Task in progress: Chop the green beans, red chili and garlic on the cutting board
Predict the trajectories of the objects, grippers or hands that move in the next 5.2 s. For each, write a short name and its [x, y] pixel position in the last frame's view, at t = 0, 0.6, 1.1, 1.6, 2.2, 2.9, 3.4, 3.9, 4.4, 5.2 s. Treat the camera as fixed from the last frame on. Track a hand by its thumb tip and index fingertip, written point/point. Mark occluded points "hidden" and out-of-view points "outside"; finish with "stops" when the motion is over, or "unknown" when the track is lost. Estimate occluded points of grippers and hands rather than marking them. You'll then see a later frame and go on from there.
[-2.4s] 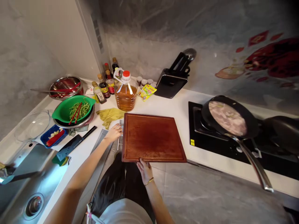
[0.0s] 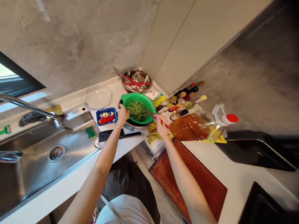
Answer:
green plastic colander of green beans: hidden [136, 101] [93, 105] [114, 116] [194, 169] [190, 183] [199, 191] [192, 187] [196, 189] [187, 184]
pair of long red chilies: [155, 116] [175, 129] hidden hidden [136, 112] stops
right hand: [159, 116]/[154, 117] [183, 134]/[179, 129] [141, 123]/[138, 122] [144, 121]/[142, 115] [214, 201]/[209, 190] [176, 178]/[174, 177] [193, 187]/[190, 175] [210, 210]/[201, 201] [214, 222]/[209, 211] [199, 209]/[196, 203]

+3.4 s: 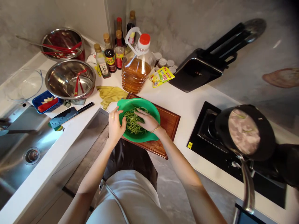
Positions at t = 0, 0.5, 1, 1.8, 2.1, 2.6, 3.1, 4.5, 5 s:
green plastic colander of green beans: [139, 120] [141, 121] [142, 121] [134, 121] [134, 120] [133, 118] [120, 102] [111, 92] [111, 92]
small bunch of green beans: hidden hidden hidden hidden hidden hidden hidden [128, 84] [140, 98]
left hand: [124, 118]/[122, 111] [124, 122]/[120, 128] [149, 131]/[157, 117] [130, 124]/[132, 111] [130, 122]/[135, 111] [131, 121]/[130, 121] [109, 104]/[111, 102] [123, 89]/[127, 88] [117, 96]/[115, 93]
right hand: [137, 121]/[134, 113] [154, 131]/[152, 129] [154, 136]/[154, 132] [145, 134]/[144, 131] [145, 133]/[143, 131] [143, 132]/[142, 128] [129, 116]/[130, 115] [128, 83]/[123, 82] [142, 90]/[139, 92]

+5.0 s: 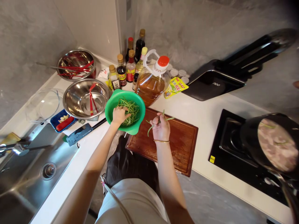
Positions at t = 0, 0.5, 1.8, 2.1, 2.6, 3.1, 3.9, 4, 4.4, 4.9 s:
small bunch of green beans: [160, 121] [152, 119] [138, 113] [149, 116] [154, 118] [143, 116] [143, 115] [144, 116] [144, 117] [133, 114]
left hand: [130, 113]/[128, 110] [128, 109]/[128, 111] [135, 105]/[139, 102] [129, 108]/[131, 108] [130, 109]/[130, 110] [132, 109]/[132, 106] [143, 110]/[141, 102] [140, 112]/[139, 103] [140, 123]/[139, 114] [130, 119]/[129, 118]
right hand: [162, 113]/[158, 114] [147, 114]/[143, 111] unknown

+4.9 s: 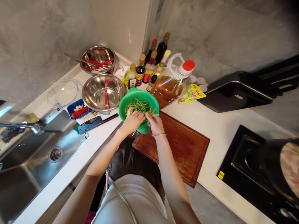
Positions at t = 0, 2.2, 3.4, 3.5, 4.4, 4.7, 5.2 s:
black-handled cleaver: [96, 123] [200, 149] [184, 156] [186, 157] [187, 152] [185, 151] [188, 151]
small bunch of green beans: [148, 114] [165, 145] [166, 150] [169, 152] stops
small bunch of green beans: hidden hidden hidden hidden [132, 102] [131, 99] [124, 81]
left hand: [144, 118]/[143, 118] [169, 151]/[169, 150] [172, 156]/[170, 151] [168, 151]/[168, 146] [135, 107]/[136, 100] [132, 102]/[134, 101] [130, 85]/[130, 87]

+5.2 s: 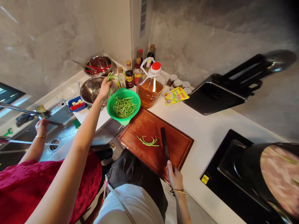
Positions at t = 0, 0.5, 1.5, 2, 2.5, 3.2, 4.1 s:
small bunch of green beans: [111, 78] [115, 85] [152, 141] [149, 141] [148, 142] [146, 141] [146, 141]
small bunch of green beans: hidden hidden hidden hidden hidden [120, 105] [116, 92]
left hand: [112, 79]/[113, 80] [117, 84]/[118, 87] [114, 151]/[121, 136] [87, 140]/[90, 128] [152, 147]/[158, 142] [127, 108]/[119, 99] [118, 97]/[116, 94]

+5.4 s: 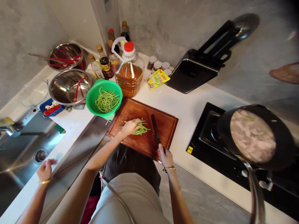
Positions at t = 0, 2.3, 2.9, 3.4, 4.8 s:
small bunch of green beans: [138, 126] [150, 131] [150, 131] [142, 126] [141, 130]
left hand: [142, 125]/[143, 119] [155, 130]/[158, 129] [142, 122]/[143, 120] [142, 127]/[144, 123] [140, 131]/[139, 125]

